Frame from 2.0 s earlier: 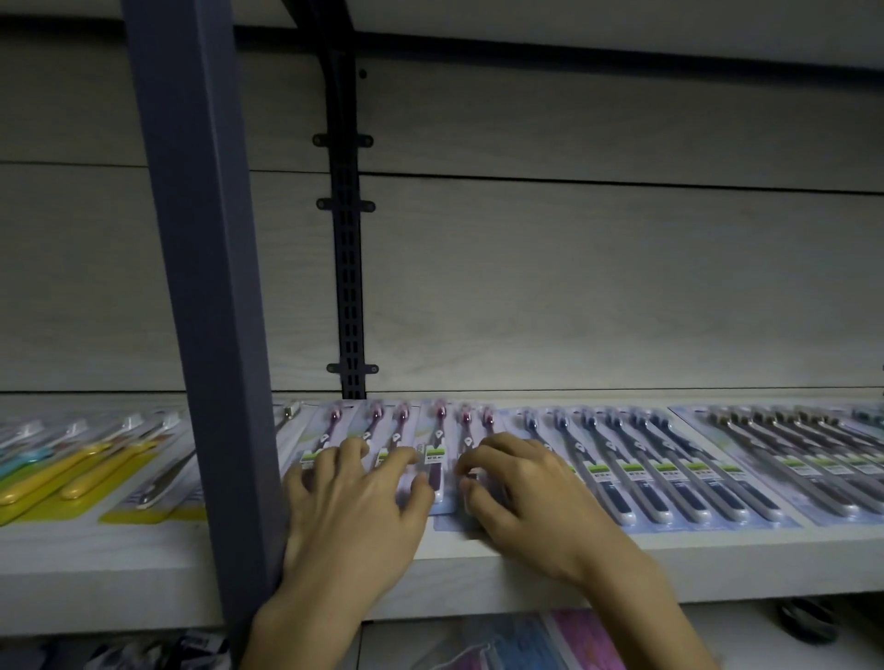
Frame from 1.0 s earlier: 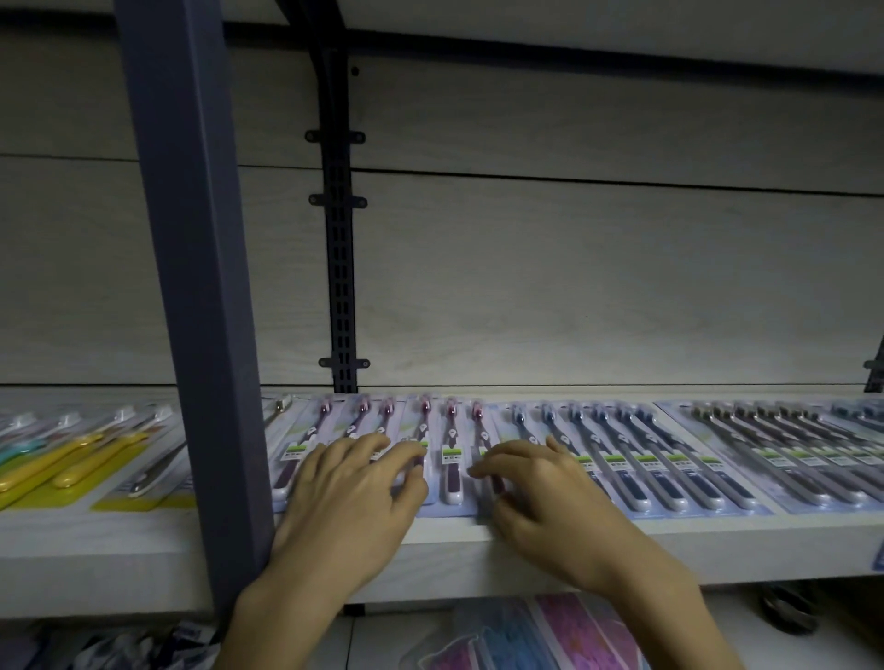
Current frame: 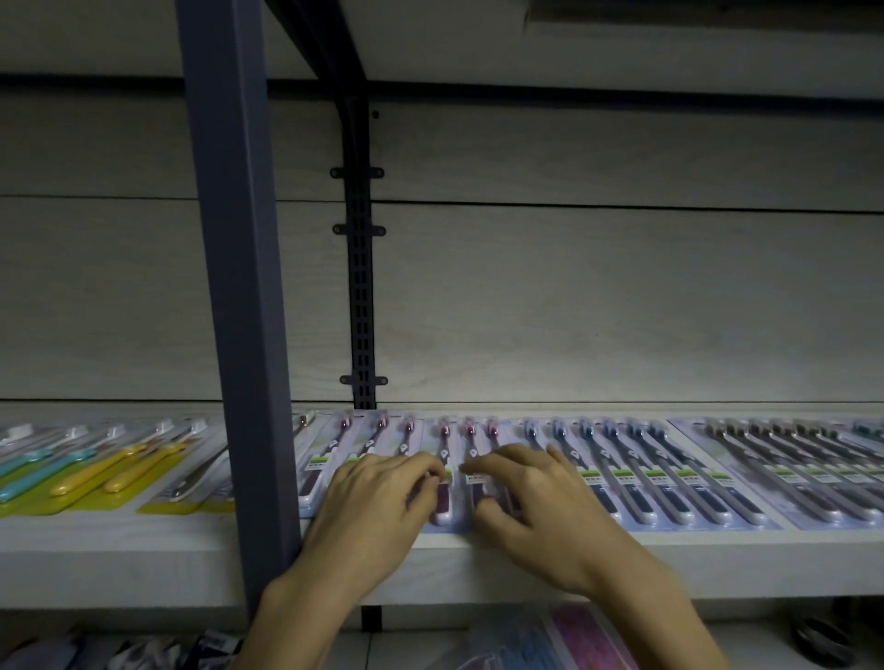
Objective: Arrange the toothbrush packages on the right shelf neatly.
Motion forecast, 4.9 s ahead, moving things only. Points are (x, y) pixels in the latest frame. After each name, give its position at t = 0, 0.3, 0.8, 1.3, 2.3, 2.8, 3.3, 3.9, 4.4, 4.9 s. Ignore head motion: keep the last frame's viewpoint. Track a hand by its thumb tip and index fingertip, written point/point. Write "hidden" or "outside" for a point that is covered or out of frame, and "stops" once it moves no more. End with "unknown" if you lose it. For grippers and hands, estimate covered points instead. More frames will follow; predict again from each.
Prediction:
pink toothbrush package: (322, 463) (322, 463) (322, 463) (322, 463) (322, 463) (328, 458) (340, 458) (347, 460) (347, 463) (347, 468)
pink toothbrush package: (365, 456) (365, 456) (368, 455) (378, 458) (382, 458) (383, 460) stops
pink toothbrush package: (401, 456) (402, 457) (404, 458) (410, 464) stops
left hand: (435, 472)/(445, 474) (417, 465)/(423, 448) (405, 462)/(406, 448) (429, 465)/(416, 454) (426, 460)/(421, 445) (407, 456)/(382, 451) (399, 453)/(366, 488) (402, 455)/(363, 463) (433, 463)/(414, 458) (426, 500)/(418, 450)
right hand: (483, 497)/(454, 467) (472, 498)/(438, 467) (477, 503)/(440, 465) (476, 503)/(440, 466) (472, 505)/(440, 466) (473, 506)/(440, 466) (475, 505)/(440, 467) (473, 507)/(440, 469) (466, 501)/(442, 466) (464, 505)/(438, 453)

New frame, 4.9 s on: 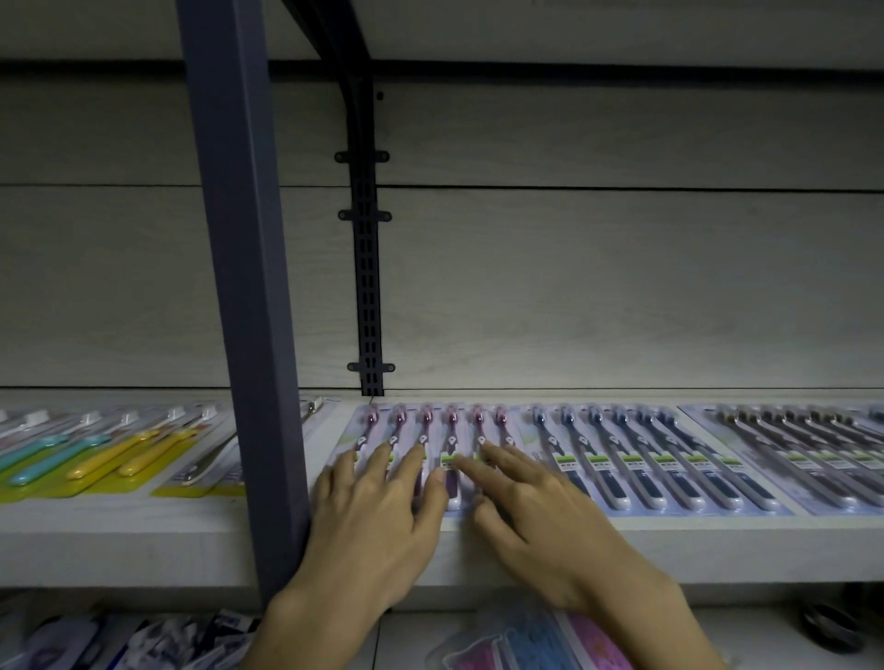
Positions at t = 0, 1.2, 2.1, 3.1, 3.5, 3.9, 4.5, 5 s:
pink toothbrush package: (389, 450) (378, 452) stops
bronze toothbrush package: (211, 456) (211, 456) (211, 456) (211, 456) (211, 456) (211, 456) (200, 449) (192, 453)
left hand: (434, 484)/(426, 436) (430, 472)/(427, 456) (459, 509)/(449, 480) outside outside/(4, 514) (65, 464)/(96, 460) (98, 462)/(141, 445) (95, 459)/(138, 444)
right hand: (472, 490)/(445, 439) (462, 486)/(435, 452) (494, 505)/(482, 457) outside/(0, 560) (53, 520)/(99, 464) (161, 450)/(188, 419) (166, 456)/(206, 456) (169, 468)/(200, 434)

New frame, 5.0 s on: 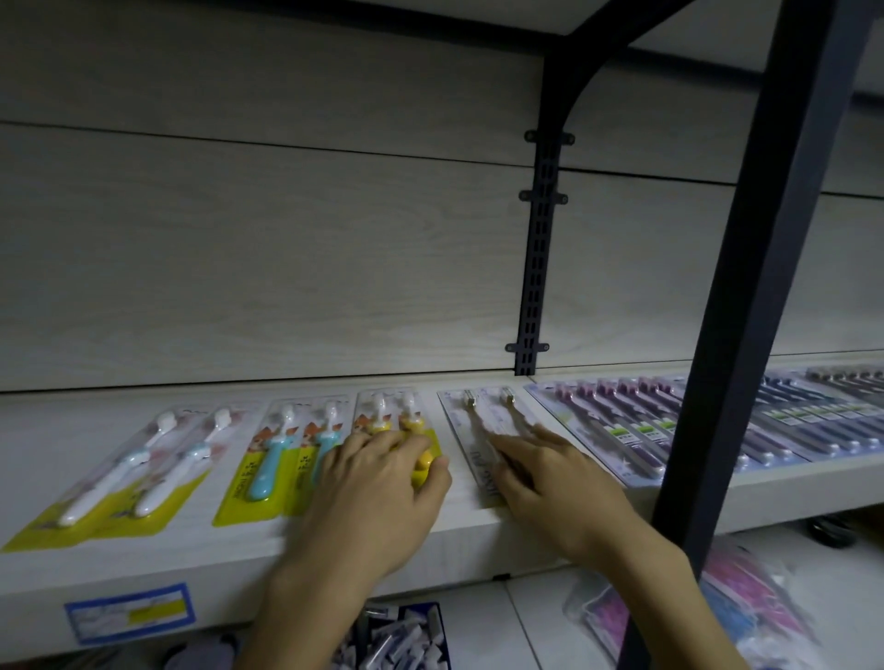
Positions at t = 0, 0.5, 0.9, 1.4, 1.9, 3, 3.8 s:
yellow kids' toothbrush package: (420, 441) (420, 441) (420, 441) (420, 441) (407, 433) (403, 450) (406, 451)
yellow kids' toothbrush package: (380, 434) (380, 434) (380, 434) (380, 434) (353, 440) (351, 459) (353, 460)
teal kids' toothbrush package: (326, 448) (326, 448) (326, 448) (319, 448) (312, 448) (303, 462) (305, 464)
teal kids' toothbrush package: (269, 461) (269, 461) (269, 461) (260, 454) (251, 447) (244, 462) (248, 463)
left hand: (445, 452)/(437, 435) (446, 451)/(440, 433) (445, 449)/(438, 431) (383, 448)/(378, 432) (323, 459)/(335, 436) (310, 483)/(327, 463) (325, 476)/(329, 463)
right hand: (494, 455)/(481, 420) (502, 454)/(487, 421) (508, 455)/(488, 445) (430, 453)/(419, 420) (337, 463)/(335, 475) (337, 487)/(352, 494) (334, 481)/(344, 458)

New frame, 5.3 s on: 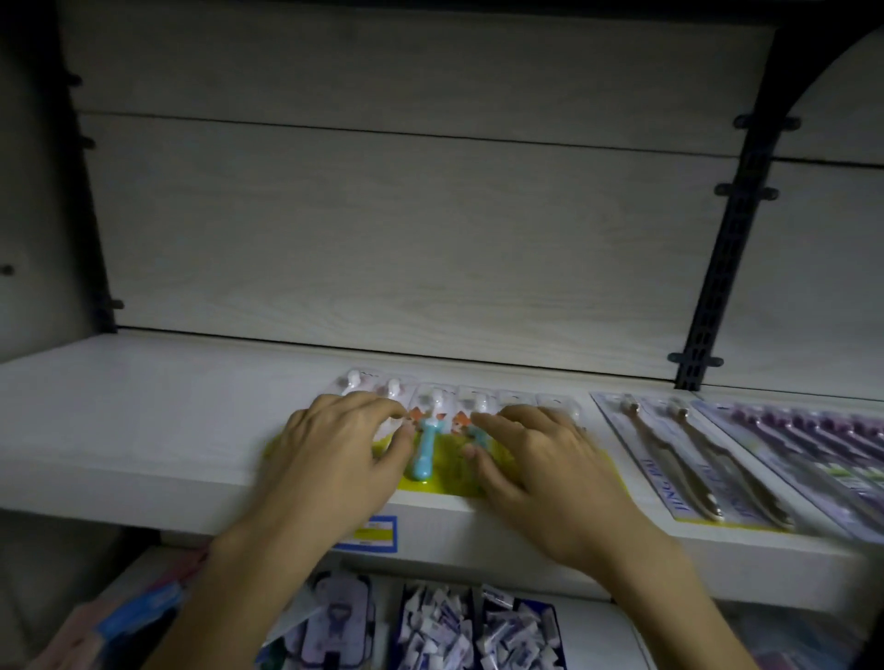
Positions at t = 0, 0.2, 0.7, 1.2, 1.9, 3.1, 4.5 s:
left hand: (413, 425)/(406, 414) (364, 408)/(371, 400) (325, 418)/(349, 401) (315, 420)/(336, 430) (340, 430)/(355, 429) (395, 438)/(409, 419) (445, 481)/(431, 452)
right hand: (468, 440)/(467, 406) (403, 433)/(406, 397) (337, 435)/(353, 420) (328, 428)/(348, 436) (349, 440)/(369, 429) (420, 439)/(432, 410) (531, 467)/(544, 429)

